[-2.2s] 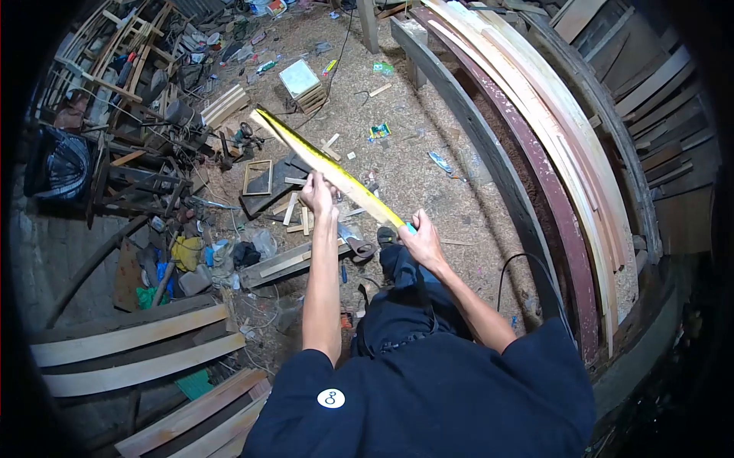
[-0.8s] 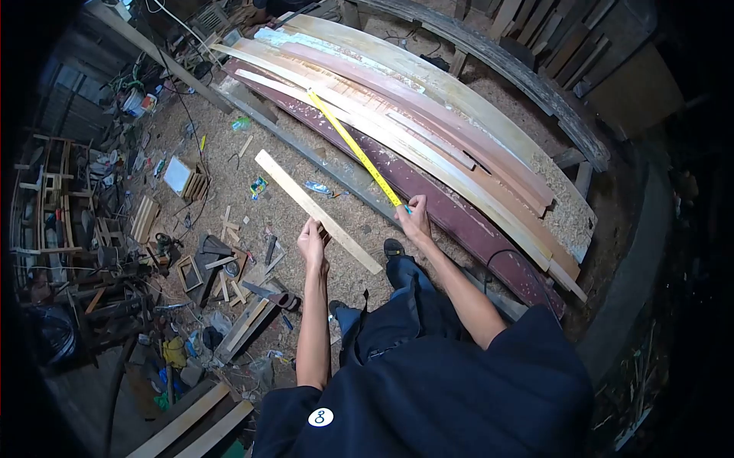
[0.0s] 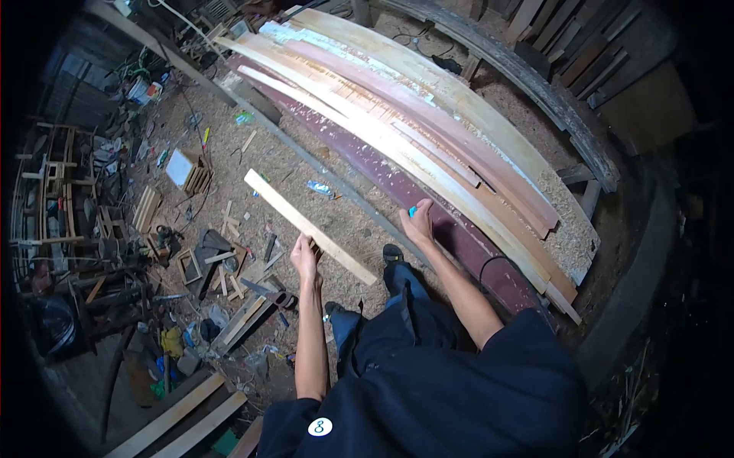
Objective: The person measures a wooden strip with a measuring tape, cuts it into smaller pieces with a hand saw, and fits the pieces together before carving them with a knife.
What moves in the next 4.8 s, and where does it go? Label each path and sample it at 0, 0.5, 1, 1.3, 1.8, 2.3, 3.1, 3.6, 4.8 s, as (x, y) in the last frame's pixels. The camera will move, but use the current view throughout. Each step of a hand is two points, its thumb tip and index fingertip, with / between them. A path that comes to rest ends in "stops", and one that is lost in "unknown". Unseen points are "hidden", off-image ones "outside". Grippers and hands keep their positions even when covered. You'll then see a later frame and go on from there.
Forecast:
long pale wooden strip: (311, 228) (350, 199) (291, 224) (250, 286) (237, 342) (214, 329) (252, 314) (247, 304) (251, 304)
blue tape measure with yellow blade: (413, 212) (430, 167) (431, 174) stops
short wooden piece: hidden hidden hidden hidden (251, 310) (251, 310) (251, 310) (251, 310) (250, 326)
left hand: (302, 235)/(310, 230) (345, 205)/(348, 201) (290, 240)/(289, 234) (251, 304)/(250, 297) (238, 350)/(239, 346) (217, 339)/(217, 337) (249, 318)/(250, 317) (245, 307)/(245, 305) (248, 309)/(249, 307)
right hand: (402, 209)/(421, 202) (424, 170)/(432, 157) (302, 228)/(303, 220) (256, 299)/(256, 296) (239, 349)/(238, 346) (214, 330)/(217, 329) (270, 313)/(267, 304) (271, 305)/(274, 302) (270, 317)/(275, 317)

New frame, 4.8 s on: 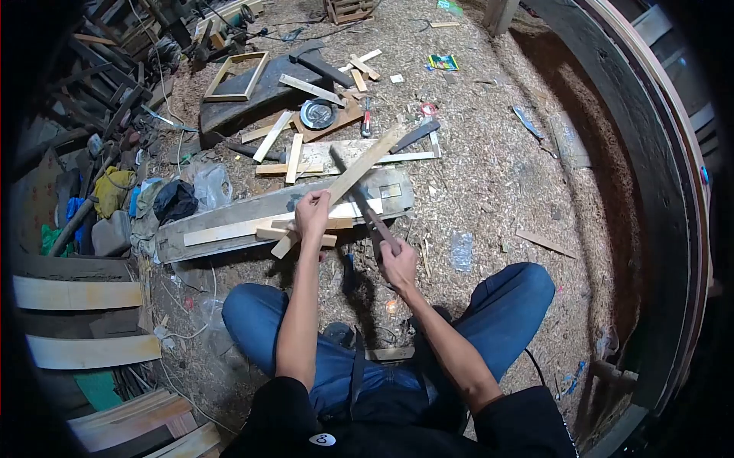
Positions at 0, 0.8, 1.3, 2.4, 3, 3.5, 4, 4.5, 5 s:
long pale wooden strip: (341, 187) (381, 176) stops
hand saw with brown handle: (366, 206) (417, 185) (391, 192) (387, 194) (389, 187) (387, 187) (391, 204) (392, 183) (390, 180)
short wooden piece: (294, 237) (300, 257) stops
short wooden piece: (321, 223) (312, 228) (341, 246) stops
left hand: (326, 192)/(326, 194) (379, 175)/(377, 175) (379, 174)/(376, 173) (376, 176)/(373, 170) stops
right hand: (381, 243)/(386, 251) (424, 225)/(425, 237) (405, 231)/(409, 241) (395, 223)/(401, 236) (395, 219)/(400, 232) (393, 215)/(399, 226) (396, 236)/(400, 240) (398, 213)/(400, 225) (394, 210)/(398, 222)

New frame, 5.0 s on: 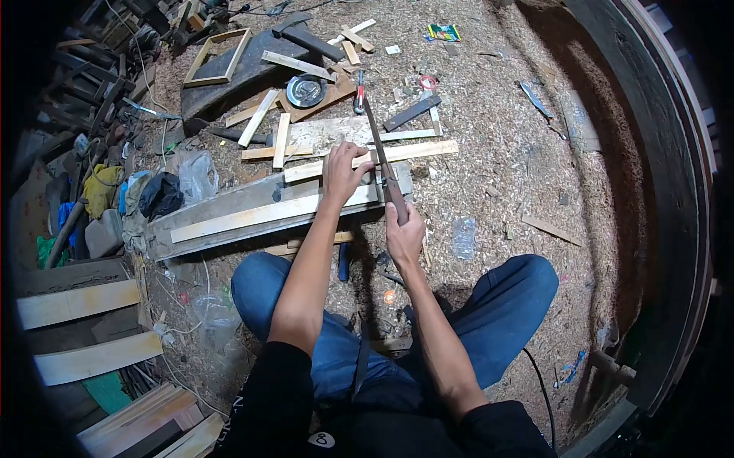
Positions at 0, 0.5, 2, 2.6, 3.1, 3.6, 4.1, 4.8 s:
hand saw with brown handle: (385, 165) (383, 166) (383, 170) (390, 189) (389, 174) (386, 184) (393, 189) (388, 176)
right hand: (390, 203)/(394, 215) (387, 206)/(393, 218) (383, 213)/(387, 222) (394, 230)/(399, 240) (395, 208)/(401, 224) (390, 224)/(395, 233) (401, 229)/(404, 246) (393, 209)/(401, 228)

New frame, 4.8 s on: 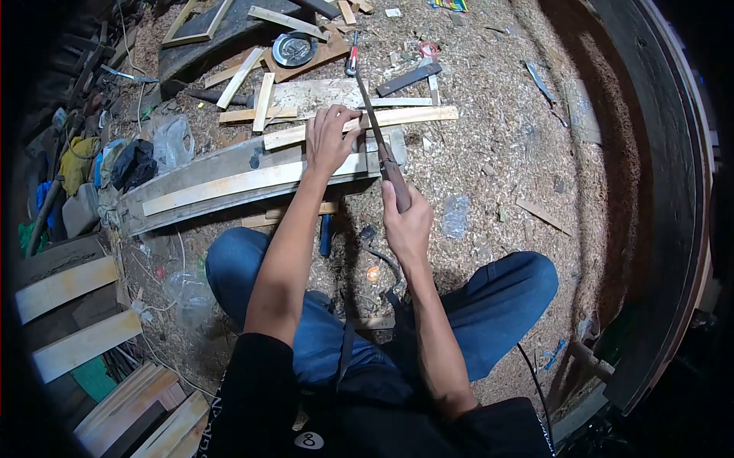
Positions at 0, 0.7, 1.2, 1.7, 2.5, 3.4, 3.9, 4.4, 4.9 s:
hand saw with brown handle: (383, 145) (387, 167) (391, 173) (386, 147) (380, 147) (378, 139) (384, 162) (387, 176) (384, 172)
right hand: (387, 184)/(394, 205) (391, 214)/(396, 226) (396, 220)/(400, 228) (391, 192)/(397, 202) (381, 192)/(385, 202) (383, 182)/(386, 195) (387, 216)/(390, 219) (391, 225)/(393, 229) (380, 219)/(384, 231)

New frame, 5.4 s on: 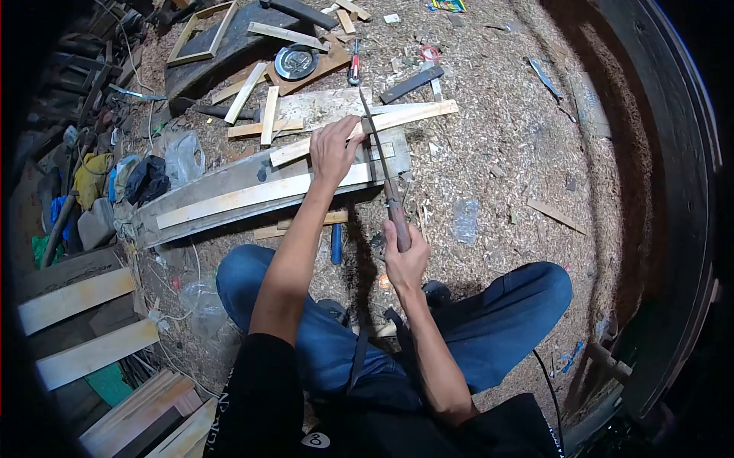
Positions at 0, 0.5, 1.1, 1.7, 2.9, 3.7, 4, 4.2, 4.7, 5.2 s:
hand saw with brown handle: (387, 177) (388, 149) (373, 134) (389, 196) (374, 139) (380, 136) (374, 130) (375, 134) (388, 201) (379, 144)
right hand: (387, 222)/(393, 236) (391, 190)/(397, 208) (379, 167)/(386, 189) (396, 248)/(397, 256) (381, 177)/(385, 191) (387, 172)/(390, 191) (387, 168)/(390, 188) (387, 171)/(388, 190) (392, 248)/(393, 256) (388, 183)/(392, 201)

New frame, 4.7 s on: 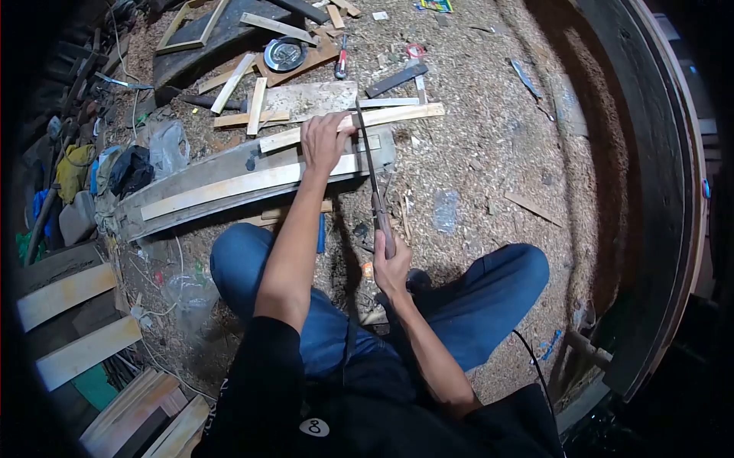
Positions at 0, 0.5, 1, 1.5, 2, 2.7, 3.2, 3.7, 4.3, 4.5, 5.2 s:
hand saw with brown handle: (375, 189) (369, 135) (363, 119) (365, 119) (362, 116) (363, 114) (362, 124) (381, 177) (366, 120) stops
right hand: (379, 233)/(379, 242) (377, 171)/(379, 188) (375, 155)/(377, 176) (375, 153)/(374, 172) (374, 151)/(374, 172) (371, 146)/(372, 166) (365, 159)/(370, 175) (390, 223)/(391, 234) (377, 155)/(379, 173) stops

